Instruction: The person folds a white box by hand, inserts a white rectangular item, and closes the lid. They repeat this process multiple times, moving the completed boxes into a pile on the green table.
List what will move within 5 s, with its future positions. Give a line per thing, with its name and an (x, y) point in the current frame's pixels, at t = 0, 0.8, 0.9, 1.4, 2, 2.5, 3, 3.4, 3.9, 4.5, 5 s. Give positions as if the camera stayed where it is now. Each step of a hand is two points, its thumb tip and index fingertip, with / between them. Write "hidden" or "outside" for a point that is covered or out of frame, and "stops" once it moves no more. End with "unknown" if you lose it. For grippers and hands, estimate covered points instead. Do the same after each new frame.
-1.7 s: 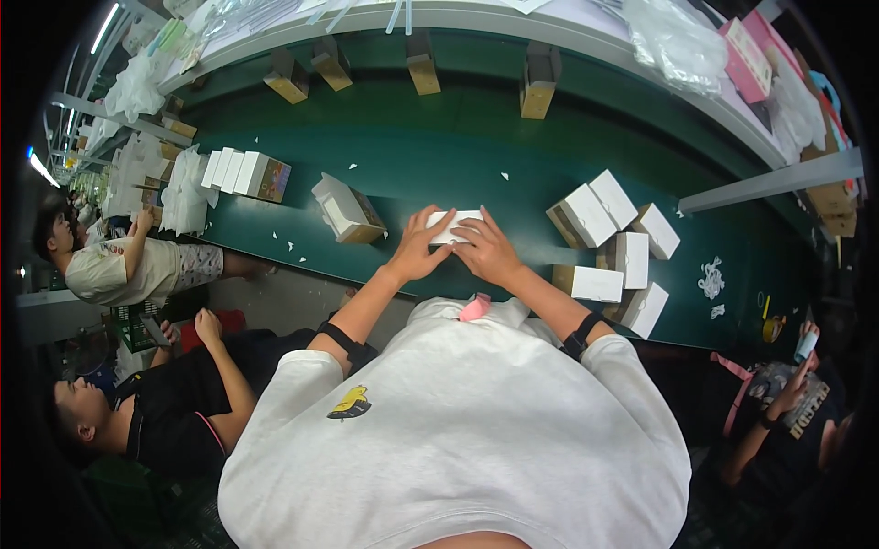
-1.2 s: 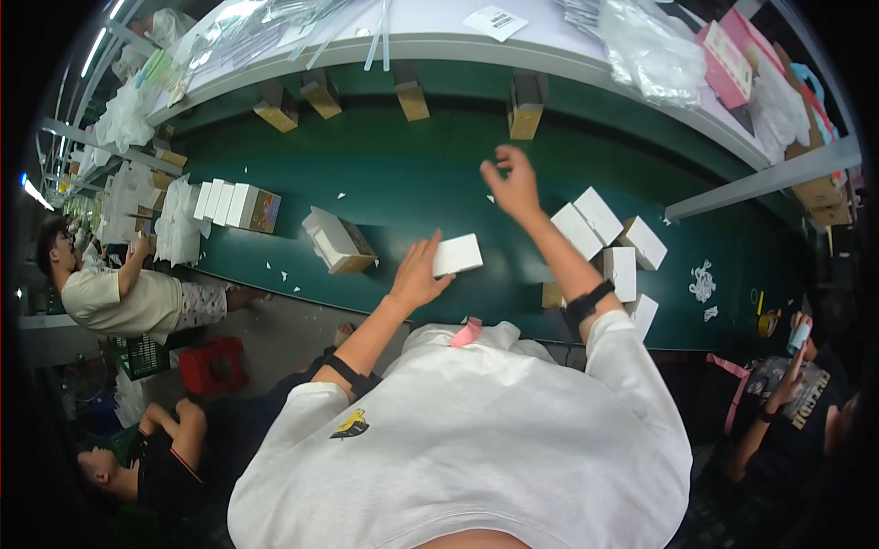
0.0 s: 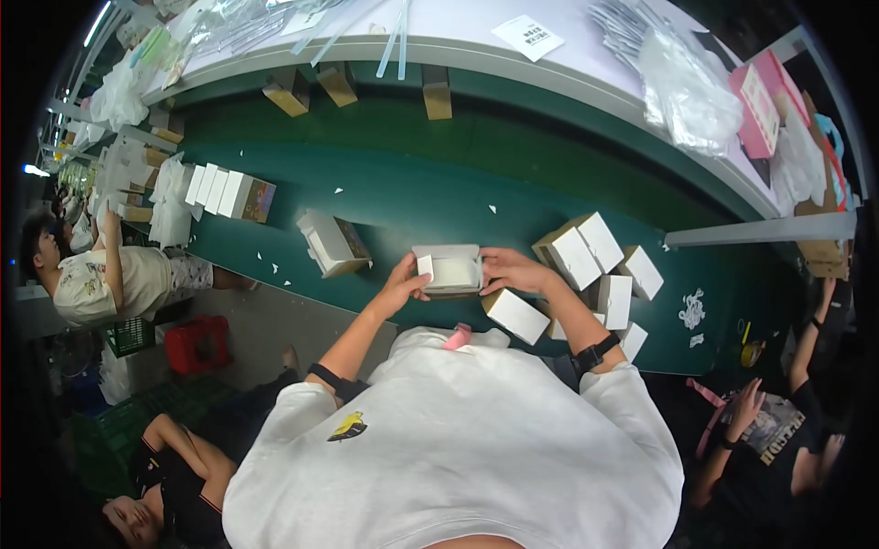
white and gold carton: (448, 269) (447, 287) (447, 286) (451, 285) (459, 291) (456, 288) (419, 286) (427, 283) stops
left hand: (425, 270)/(429, 253) (434, 294)/(439, 255) (436, 293)/(439, 254) (449, 299)/(446, 258) (453, 294)/(445, 257) (444, 288)/(437, 258) (406, 279)/(403, 253) (414, 273)/(417, 247) (436, 283)/(439, 262) (436, 282)/(426, 248) (434, 290)/(429, 250)
right hand: (482, 260)/(469, 259) (468, 286)/(451, 258) (468, 287)/(452, 259) (477, 281)/(455, 264) (481, 289)/(459, 269) (479, 279)/(458, 257) (456, 279)/(437, 255) (457, 283)/(433, 258) (452, 275)/(437, 260) (446, 293)/(441, 283) (446, 297)/(441, 288)

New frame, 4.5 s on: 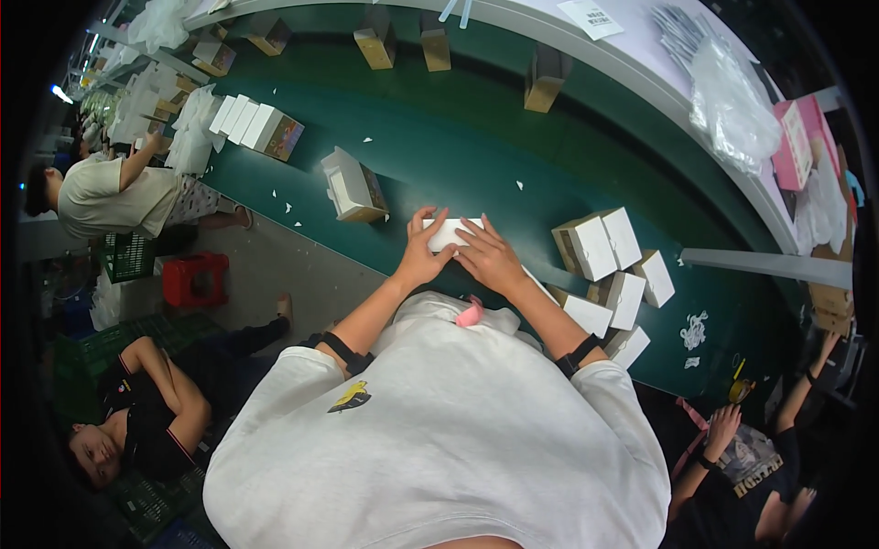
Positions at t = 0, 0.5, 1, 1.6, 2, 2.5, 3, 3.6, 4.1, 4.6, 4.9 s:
white and gold carton: (455, 235) (456, 235) (457, 236) (459, 233) (460, 234) (460, 233) (468, 229) (460, 240) (464, 235) (492, 253) (492, 253)
white and gold carton: (545, 81) (545, 81) (545, 81) (545, 81) (545, 81) (545, 81) (545, 81) (584, 103) (580, 108) (468, 174) (465, 183)
left hand: (451, 246)/(447, 210) (447, 254)/(450, 212) (448, 256)/(453, 213) (451, 256)/(453, 214) (455, 257)/(455, 214) (455, 252)/(455, 211) (462, 255)/(476, 231) (452, 264)/(456, 255) (460, 262)/(462, 254) (429, 189)/(432, 179) (455, 200)/(457, 175)
right hand: (459, 259)/(456, 247) (459, 262)/(455, 252) (459, 263)/(456, 252) (461, 258)/(460, 250) (463, 258)/(462, 250) (462, 253)/(467, 250) (485, 236)/(486, 228) (594, 105)/(595, 116) (595, 105)/(589, 107) (491, 192)/(486, 187) (489, 208)/(486, 192)

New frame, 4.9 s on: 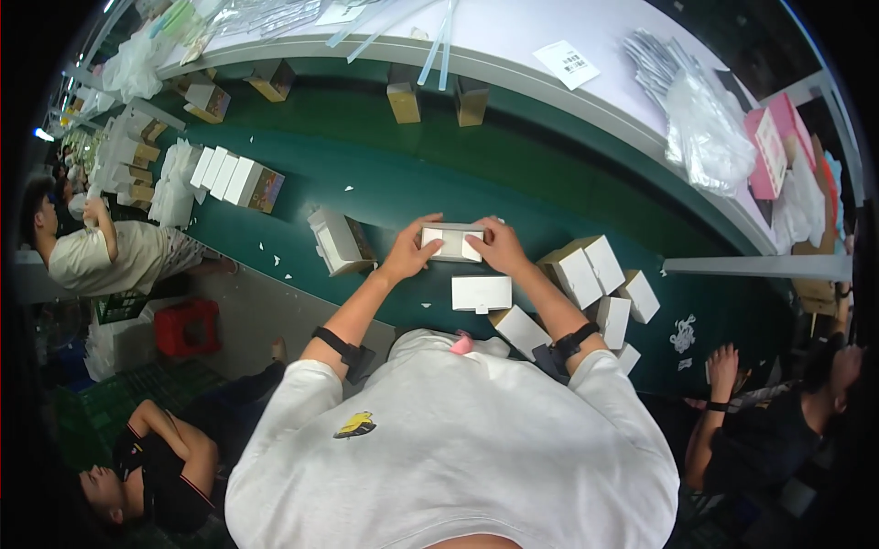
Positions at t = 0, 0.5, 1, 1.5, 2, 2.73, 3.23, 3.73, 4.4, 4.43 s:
left hand: (440, 244)/(440, 218) (437, 260)/(443, 226) (441, 266)/(447, 228) (456, 262)/(441, 223) (453, 257)/(442, 226) (459, 260)/(445, 220) stops
right hand: (474, 246)/(469, 230) (470, 257)/(456, 233) (473, 259)/(455, 236) (479, 253)/(470, 221) (470, 258)/(468, 231) (465, 267)/(461, 257) (477, 261)/(469, 255) (479, 263)/(473, 259) (472, 257)/(467, 253) (474, 254)/(469, 248)

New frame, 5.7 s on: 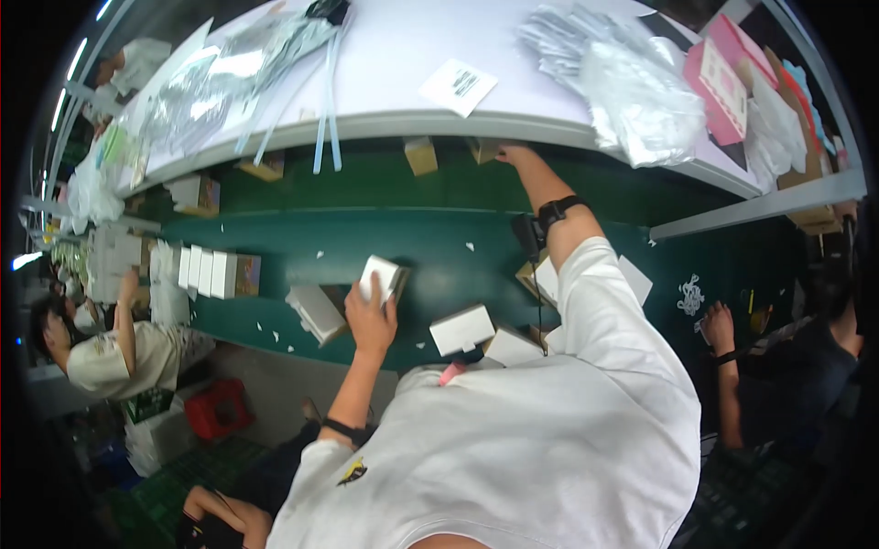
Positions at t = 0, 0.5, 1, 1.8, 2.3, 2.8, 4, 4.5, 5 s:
white and gold carton: (383, 280) (371, 280) (365, 288) stops
white and gold carton: (485, 150) (444, 228) (455, 284) (464, 290) (459, 293) (452, 276) (455, 272) stops
left hand: (392, 298)/(375, 271) (380, 290)/(358, 264) (449, 278)/(445, 260) (446, 289)/(447, 256) (452, 293)/(451, 255) (445, 282)/(441, 242) (458, 274)/(453, 243) (455, 269)/(450, 241) (457, 282)/(456, 248)
right hand: (490, 128)/(496, 134) (490, 202)/(481, 195) (478, 267)/(471, 257) (479, 278)/(461, 256) (486, 282)/(465, 265) (473, 292)/(465, 278) (485, 282)/(473, 263) (465, 280)/(459, 268) (465, 283)/(464, 279)

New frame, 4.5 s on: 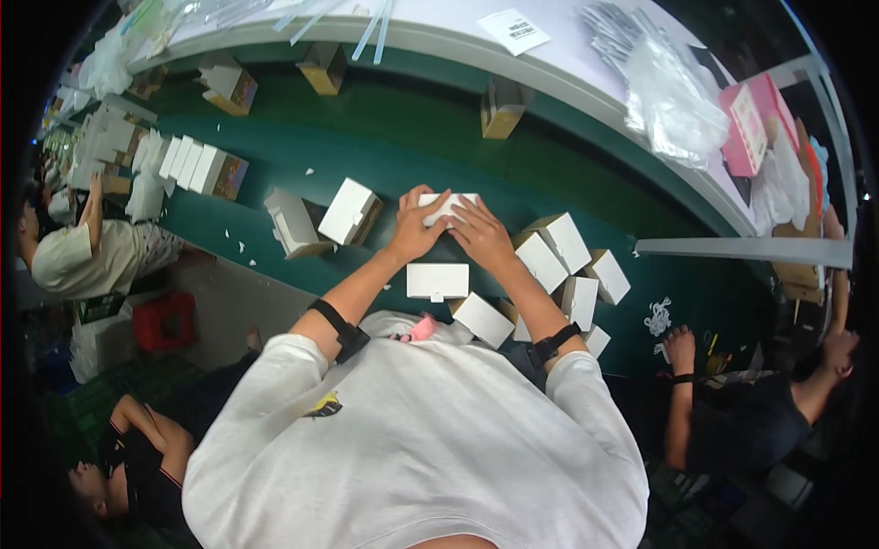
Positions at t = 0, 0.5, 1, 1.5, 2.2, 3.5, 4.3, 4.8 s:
white and gold carton: (448, 210) (450, 210) (451, 212) (452, 215) (452, 215) (484, 255) stops
white and gold carton: (504, 110) (504, 110) (504, 110) (504, 110) (504, 110) (482, 141) (461, 198) (468, 196)
left hand: (445, 220)/(448, 191) (445, 233)/(453, 198) (445, 236)/(456, 205) (446, 244)/(459, 207) (445, 243)/(457, 203) (426, 159)/(423, 146) (439, 216)/(453, 188) (446, 218)/(459, 184)
right hand: (452, 233)/(450, 220) (452, 236)/(452, 231) (454, 238)/(453, 232) (455, 240)/(453, 232) (457, 240)/(453, 232) (512, 168)/(504, 155) (483, 223)/(479, 196) (476, 220)/(467, 196)

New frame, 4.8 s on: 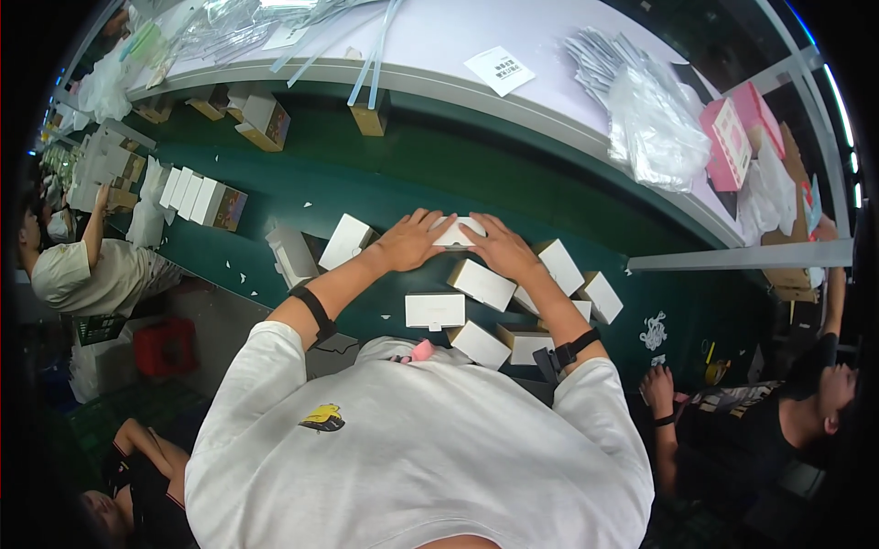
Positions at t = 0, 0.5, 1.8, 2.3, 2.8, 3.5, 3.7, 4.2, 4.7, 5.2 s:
white and gold carton: (459, 232) (459, 234) (439, 219) stops
left hand: (439, 248)/(451, 214) (442, 252)/(452, 214) (424, 243)/(429, 197) (422, 252)/(430, 196) (437, 234)/(433, 198) stops
right hand: (469, 248)/(460, 226) (478, 247)/(461, 226) (451, 238)/(450, 210) (438, 261)/(439, 249) (449, 233)/(449, 211) (442, 251)/(442, 239) (439, 247)/(438, 239) (447, 245)/(443, 239) (451, 244)/(445, 242) (455, 232)/(450, 216)

